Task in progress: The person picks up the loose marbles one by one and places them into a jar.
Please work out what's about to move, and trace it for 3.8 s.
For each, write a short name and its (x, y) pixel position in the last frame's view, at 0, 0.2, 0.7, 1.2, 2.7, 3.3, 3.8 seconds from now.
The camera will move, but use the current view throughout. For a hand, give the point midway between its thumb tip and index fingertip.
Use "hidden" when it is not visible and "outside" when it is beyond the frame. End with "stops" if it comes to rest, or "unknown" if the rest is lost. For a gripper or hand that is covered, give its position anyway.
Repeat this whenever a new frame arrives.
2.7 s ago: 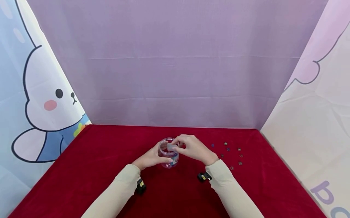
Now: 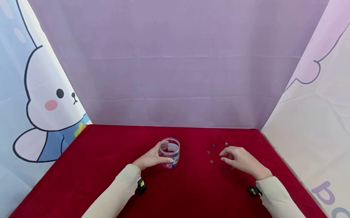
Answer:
small clear glass marble: (232, 168) (232, 168) (232, 168) (232, 168) (232, 166) (231, 163) (229, 161)
right hand: (222, 159) (225, 161) (231, 164) (231, 169) (230, 169) (229, 165) (226, 163)

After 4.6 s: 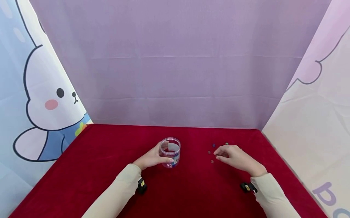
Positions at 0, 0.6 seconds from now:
small clear glass marble: (217, 156) (206, 151)
right hand: (216, 158) (203, 153)

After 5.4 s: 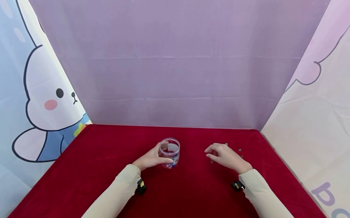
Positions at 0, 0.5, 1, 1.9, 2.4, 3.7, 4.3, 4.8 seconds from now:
small amber-tinted glass marble: (212, 162) (212, 162) (212, 162) (211, 161) (211, 161) (208, 157) (203, 152) (197, 148)
right hand: (206, 156) (209, 158) (210, 161) (210, 164) (210, 163) (207, 158) (202, 155) (195, 151)

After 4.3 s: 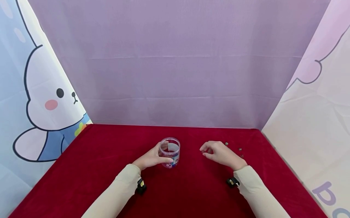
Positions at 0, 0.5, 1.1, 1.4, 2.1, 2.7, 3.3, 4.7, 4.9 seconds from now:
small amber-tinted glass marble: (203, 152) (197, 148) (188, 145) (184, 144) (176, 143) (173, 141) hidden hidden hidden
right hand: (202, 155) (195, 151) (186, 147) (182, 146) (174, 145) (170, 144) (170, 143) (186, 147) (191, 148)

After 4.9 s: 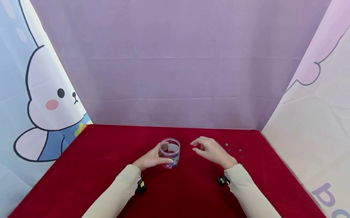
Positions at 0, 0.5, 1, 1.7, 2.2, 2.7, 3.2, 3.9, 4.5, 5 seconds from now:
small dark green glass marble: (223, 157) (223, 157) (223, 157) (223, 157) (223, 157) (223, 157) (223, 156) (222, 154) (219, 151) (214, 148)
right hand: (192, 149) (202, 153) (213, 153) (221, 154) (221, 157) (220, 158) (221, 157) (221, 156) (218, 152) (214, 151)

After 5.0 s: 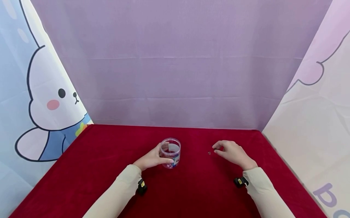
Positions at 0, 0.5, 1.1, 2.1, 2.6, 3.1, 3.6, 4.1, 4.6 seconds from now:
small dark green glass marble: (215, 150) (207, 147) (195, 147) (176, 145) (172, 146) hidden hidden hidden hidden
right hand: (214, 151) (205, 149) (193, 148) (174, 146) (171, 148) (170, 148) (171, 148) (178, 147) (187, 149)

